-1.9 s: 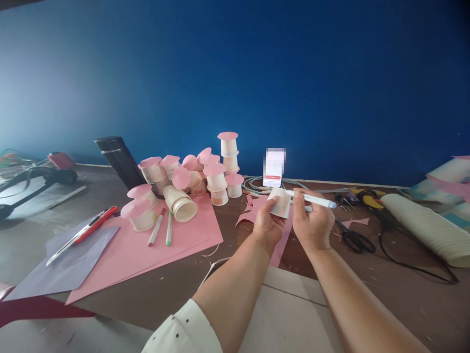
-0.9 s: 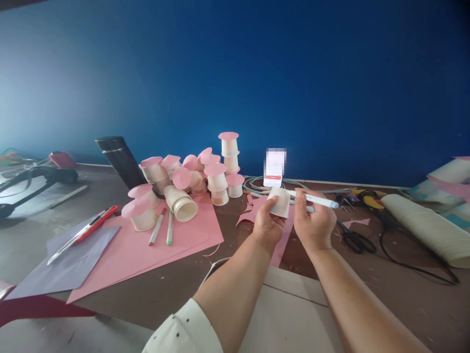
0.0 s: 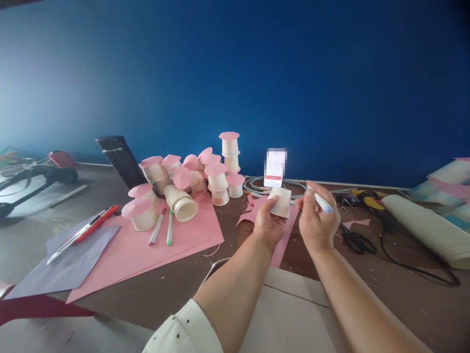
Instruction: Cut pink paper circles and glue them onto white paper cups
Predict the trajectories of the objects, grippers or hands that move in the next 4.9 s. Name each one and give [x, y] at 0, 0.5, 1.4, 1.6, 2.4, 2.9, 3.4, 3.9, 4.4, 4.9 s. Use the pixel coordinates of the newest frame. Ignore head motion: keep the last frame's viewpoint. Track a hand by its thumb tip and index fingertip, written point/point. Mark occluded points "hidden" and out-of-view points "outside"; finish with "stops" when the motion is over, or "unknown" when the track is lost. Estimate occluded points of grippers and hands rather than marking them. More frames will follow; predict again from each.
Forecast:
white marker with light blue end: [319, 199] [306, 201] [320, 197] [314, 200] [312, 199] [311, 199] [310, 200] [312, 199] [312, 200] [308, 199]
right hand: [307, 191]/[306, 183] [292, 194]/[290, 187] [304, 191]/[303, 184] [296, 194]/[295, 189] [296, 194]/[294, 191] [296, 195]/[294, 191] [295, 196]/[293, 193] [296, 195]/[294, 193] [295, 195]/[292, 193] [293, 195]/[291, 193]

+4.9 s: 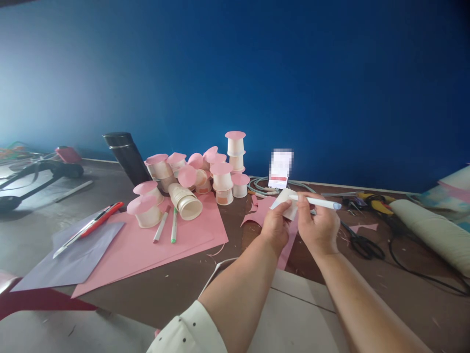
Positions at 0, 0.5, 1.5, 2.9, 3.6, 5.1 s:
white marker with light blue end: [316, 201] [320, 201] [323, 200] stops
right hand: [301, 197]/[298, 195] [303, 197]/[300, 195] [306, 195]/[303, 192] [308, 195]/[305, 193] [312, 194]/[308, 192] [308, 195]/[304, 195]

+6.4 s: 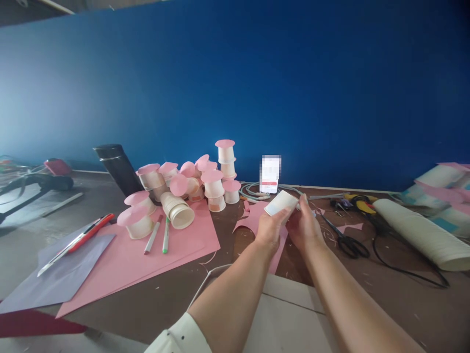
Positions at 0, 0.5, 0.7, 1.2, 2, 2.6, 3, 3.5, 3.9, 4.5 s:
white paper cup: [282, 205] [296, 209] [298, 209] [299, 208] [290, 200] [276, 197] stops
white marker with light blue end: [302, 198] hidden hidden hidden hidden [315, 201] [303, 203] stops
left hand: [291, 207]/[288, 199] [310, 233]/[312, 221] [309, 235]/[316, 229] [309, 229]/[316, 230] [287, 204]/[289, 206] [275, 202]/[275, 198] [279, 202]/[280, 198] [281, 203]/[285, 198] [278, 202]/[282, 198] [272, 202]/[278, 196]
right hand: [301, 192]/[287, 194] [311, 193]/[290, 199] [312, 193]/[292, 199] [317, 191]/[298, 201] [307, 190]/[291, 194] [305, 195]/[299, 191] [292, 201]/[288, 200] stops

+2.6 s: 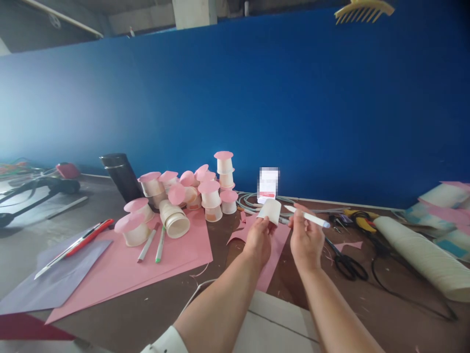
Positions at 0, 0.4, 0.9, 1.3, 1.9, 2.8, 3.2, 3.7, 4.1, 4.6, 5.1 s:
white marker with light blue end: [308, 217] [297, 218] [295, 218] [294, 217] [296, 218] [295, 220] [294, 217] [295, 218] [296, 218] [302, 219] [298, 219]
left hand: [269, 215]/[269, 211] [273, 216]/[275, 212] [275, 217]/[279, 213] [272, 216]/[276, 212] [267, 215]/[273, 209] [266, 215]/[273, 210] [267, 215]/[274, 210] [266, 215]/[273, 210] [269, 216]/[274, 211] [265, 215]/[271, 210] [264, 214]/[270, 210]
right hand: [298, 211]/[294, 205] [285, 217]/[282, 215] stops

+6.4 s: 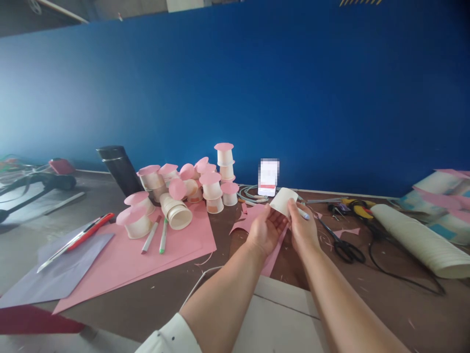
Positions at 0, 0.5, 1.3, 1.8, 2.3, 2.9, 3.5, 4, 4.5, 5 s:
white paper cup: [283, 202] [286, 202] [273, 197] stops
left hand: [271, 205]/[278, 206] [288, 210]/[289, 214] [275, 204]/[275, 208] [278, 206]/[279, 212] [278, 206]/[279, 212] [281, 206]/[281, 211] [278, 204]/[278, 210] [277, 205]/[277, 209] [278, 204]/[278, 209] [273, 203]/[273, 206]

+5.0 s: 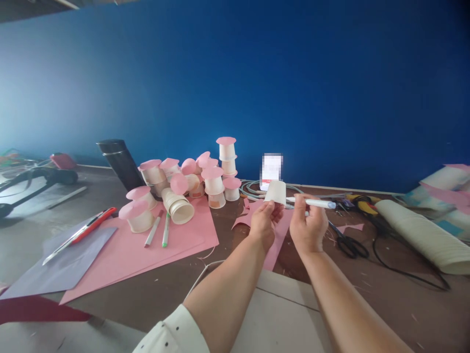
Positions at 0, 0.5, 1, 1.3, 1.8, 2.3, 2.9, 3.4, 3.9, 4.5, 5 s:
white paper cup: [276, 192] [279, 191] [280, 192] [280, 192] [276, 192] [277, 194] [277, 192] [278, 192] [290, 198] [292, 198] [280, 193]
left hand: [276, 198]/[276, 201] [276, 199]/[277, 200] [278, 199]/[278, 201] [278, 199]/[278, 201] [271, 201]/[273, 199] [271, 202]/[274, 200] [270, 200]/[273, 199] [269, 199]/[271, 199] [275, 201]/[278, 203] [293, 204]/[290, 210] [284, 201]/[282, 205]

